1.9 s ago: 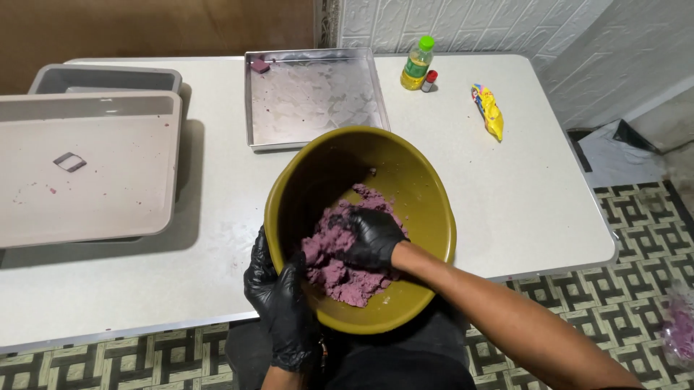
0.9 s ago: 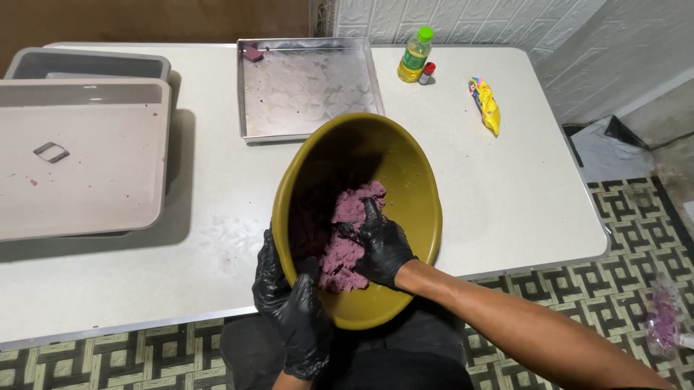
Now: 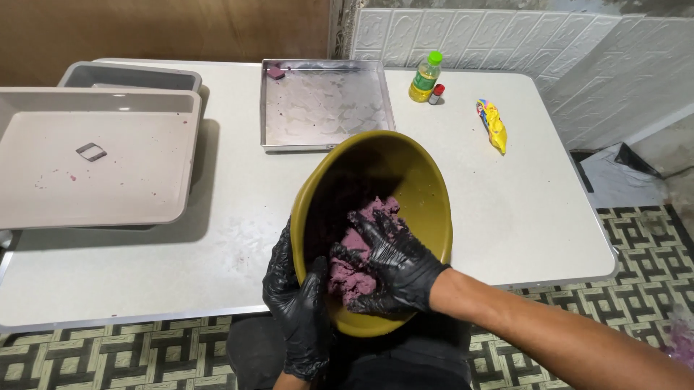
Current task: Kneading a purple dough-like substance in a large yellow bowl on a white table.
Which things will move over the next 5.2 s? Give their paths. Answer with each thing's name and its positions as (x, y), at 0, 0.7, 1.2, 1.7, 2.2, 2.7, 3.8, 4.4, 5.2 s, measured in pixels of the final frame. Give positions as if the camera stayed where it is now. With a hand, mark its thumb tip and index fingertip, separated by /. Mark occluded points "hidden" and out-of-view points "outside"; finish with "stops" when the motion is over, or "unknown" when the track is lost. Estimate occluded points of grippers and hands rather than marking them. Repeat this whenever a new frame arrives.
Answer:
large yellow bowl: (371, 233) (368, 219) (365, 220) (373, 227) (371, 229) (360, 223) (363, 225) (363, 210) (362, 217)
purple dough: (356, 249) (351, 243) (354, 240) (359, 251) (359, 242) (348, 243) (352, 244) (347, 234) (353, 235)
left hand: (322, 257)/(297, 228) (318, 237)/(292, 207) (312, 243)/(286, 213) (319, 243)/(291, 216) (312, 242)/(288, 210) (302, 239)/(277, 208) (315, 238)/(288, 209) (318, 221)/(292, 191) (305, 227)/(283, 197)
right hand: (348, 299)/(333, 238) (369, 232)/(347, 221) (379, 239)/(373, 190) (379, 271)/(380, 219) (359, 241)/(354, 217) (373, 293)/(356, 234) (384, 256)/(370, 207) (359, 253)/(373, 221) (382, 248)/(377, 205)

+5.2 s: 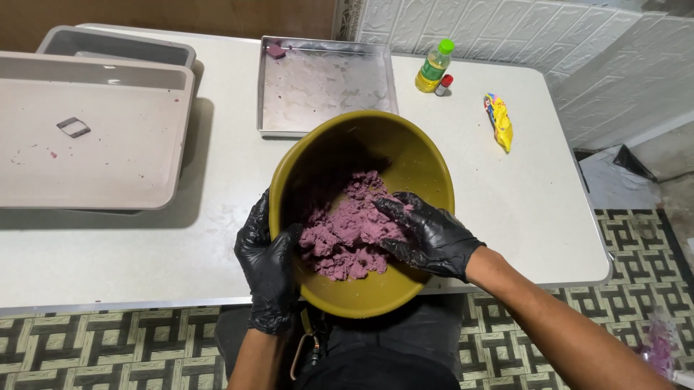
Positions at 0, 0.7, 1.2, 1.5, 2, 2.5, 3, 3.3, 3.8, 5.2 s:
large yellow bowl: (362, 213) (376, 214) (370, 217) (378, 221) (388, 233) (392, 249) (396, 242) (386, 234) (375, 222) (394, 232)
purple dough: (351, 230) (348, 234) (347, 228) (351, 238) (356, 242) (366, 261) (382, 233) (368, 231) (360, 236) (372, 247)
left hand: (303, 221)/(280, 188) (326, 213)/(302, 176) (316, 214)/(291, 176) (326, 218)/(302, 177) (336, 219)/(318, 184) (341, 229)/(323, 190) (340, 222)/(321, 183) (325, 223)/(308, 182) (327, 216)/(306, 175) (336, 237)/(314, 198)
right hand: (381, 244)/(377, 200) (358, 259)/(345, 214) (361, 250)/(359, 194) (358, 259)/(346, 195) (354, 265)/(349, 218) (358, 212)/(359, 193) (328, 251)/(317, 226) (334, 265)/(324, 219) (326, 278)/(314, 238) (366, 214)/(374, 204)

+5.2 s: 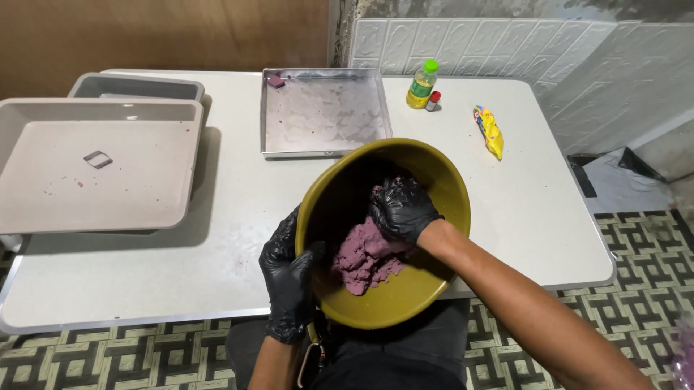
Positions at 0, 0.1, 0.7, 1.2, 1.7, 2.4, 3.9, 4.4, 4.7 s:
large yellow bowl: (383, 233) (380, 230) (385, 236) (390, 238) (392, 229) (374, 232) (377, 234) (379, 237) (370, 244)
purple dough: (367, 251) (366, 249) (367, 257) (363, 264) (377, 251) (353, 252) (372, 244) (358, 263) (351, 270)
left hand: (330, 240)/(308, 205) (331, 243)/(308, 209) (326, 249)/(310, 215) (328, 253)/(312, 220) (332, 250)/(322, 218) (311, 245)/(288, 213) (324, 247)/(298, 218) (329, 247)/(304, 217) (321, 241)/(300, 212)
right hand: (360, 221)/(367, 211) (365, 223)/(371, 217) (378, 221)/(381, 232) (362, 236)/(379, 246) (370, 241)/(394, 254) (370, 253)/(370, 212) (374, 249)/(390, 208) (365, 288)/(353, 239) (356, 280)/(353, 256)

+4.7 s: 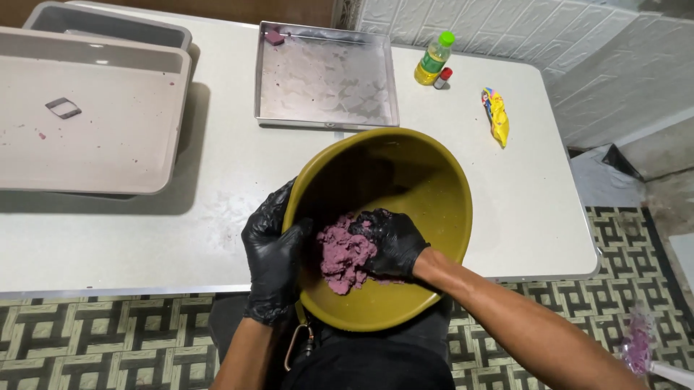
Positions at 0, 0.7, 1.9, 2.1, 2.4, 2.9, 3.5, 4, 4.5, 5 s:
large yellow bowl: (377, 229) (388, 236) (360, 226) (364, 233) (365, 227) (363, 237) (370, 237) (348, 224) (348, 221) (365, 223)
purple dough: (347, 252) (366, 244) (345, 239) (342, 245) (336, 246) (334, 251) (341, 249) (328, 227) (340, 230) (334, 249)
left hand: (325, 222)/(303, 189) (336, 224)/(319, 185) (308, 221)/(288, 183) (318, 222)/(297, 185) (321, 218)/(300, 180) (307, 224)/(288, 186) (322, 221)/(302, 180) (289, 220)/(266, 179) (295, 219)/(268, 182) (320, 220)/(295, 183)
right hand: (352, 262)/(350, 238) (340, 282)/(308, 226) (356, 254)/(343, 199) (347, 275)/(340, 201) (340, 251)/(339, 207) (354, 267)/(330, 208) (330, 258)/(334, 230) (317, 225)/(319, 178) (327, 262)/(314, 232) (331, 278)/(318, 238)

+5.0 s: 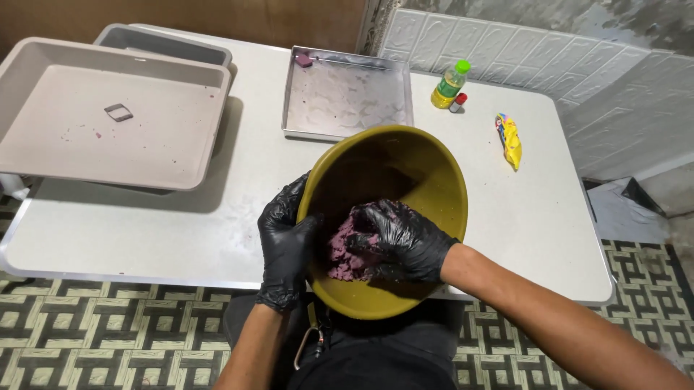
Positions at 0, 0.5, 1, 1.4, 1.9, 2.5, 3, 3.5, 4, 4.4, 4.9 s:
purple dough: (352, 245) (373, 233) (350, 243) (348, 234) (377, 234) (354, 228) (383, 238) (362, 223) (379, 222) (380, 219) (369, 216)
left hand: (341, 216)/(321, 181) (349, 210)/(331, 172) (327, 217)/(309, 183) (333, 211)/(315, 178) (343, 209)/(327, 173) (327, 210)/(308, 176) (343, 212)/(326, 175) (333, 216)/(312, 182) (342, 214)/(320, 180) (331, 211)/(311, 176) (332, 216)/(309, 179)
right hand: (348, 272)/(338, 233) (326, 256)/(335, 225) (334, 243)/(332, 224) (339, 255)/(327, 226) (329, 244)/(339, 228) (340, 246)/(332, 220) (333, 270)/(318, 233) (339, 236)/(332, 198) (326, 249)/(325, 219) (319, 242)/(321, 219) (337, 253)/(324, 218)

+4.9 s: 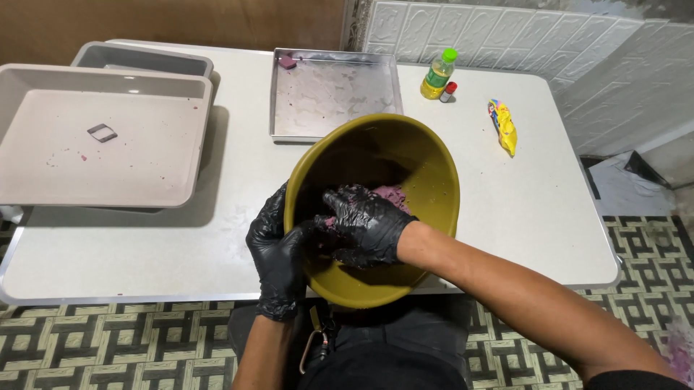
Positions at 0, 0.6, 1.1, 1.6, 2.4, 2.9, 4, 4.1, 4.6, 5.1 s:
large yellow bowl: (372, 210) (373, 217) (379, 215) (367, 211) (385, 227) (361, 216) (354, 196) (350, 196) (353, 195) (365, 200)
purple dough: (362, 217) (374, 223) (373, 222) (372, 220) (366, 255) (353, 233) (346, 224) (342, 224) (348, 213) (349, 224)
left hand: (321, 222)/(294, 187) (321, 223)/(296, 192) (323, 220)/(299, 187) (314, 219)/(289, 186) (335, 275)/(338, 248) (307, 248)/(281, 215) (299, 220)/(278, 195) (300, 220)/(281, 198) (304, 215)/(280, 194) (311, 208)/(289, 180)
right hand: (333, 256)/(317, 223) (319, 237)/(316, 201) (330, 265)/(313, 225) (314, 251)/(307, 213) (373, 245)/(384, 217) (354, 231)/(363, 188) (371, 237)/(360, 193) (371, 231)/(356, 194) (369, 225)/(359, 181) (343, 238)/(365, 174)

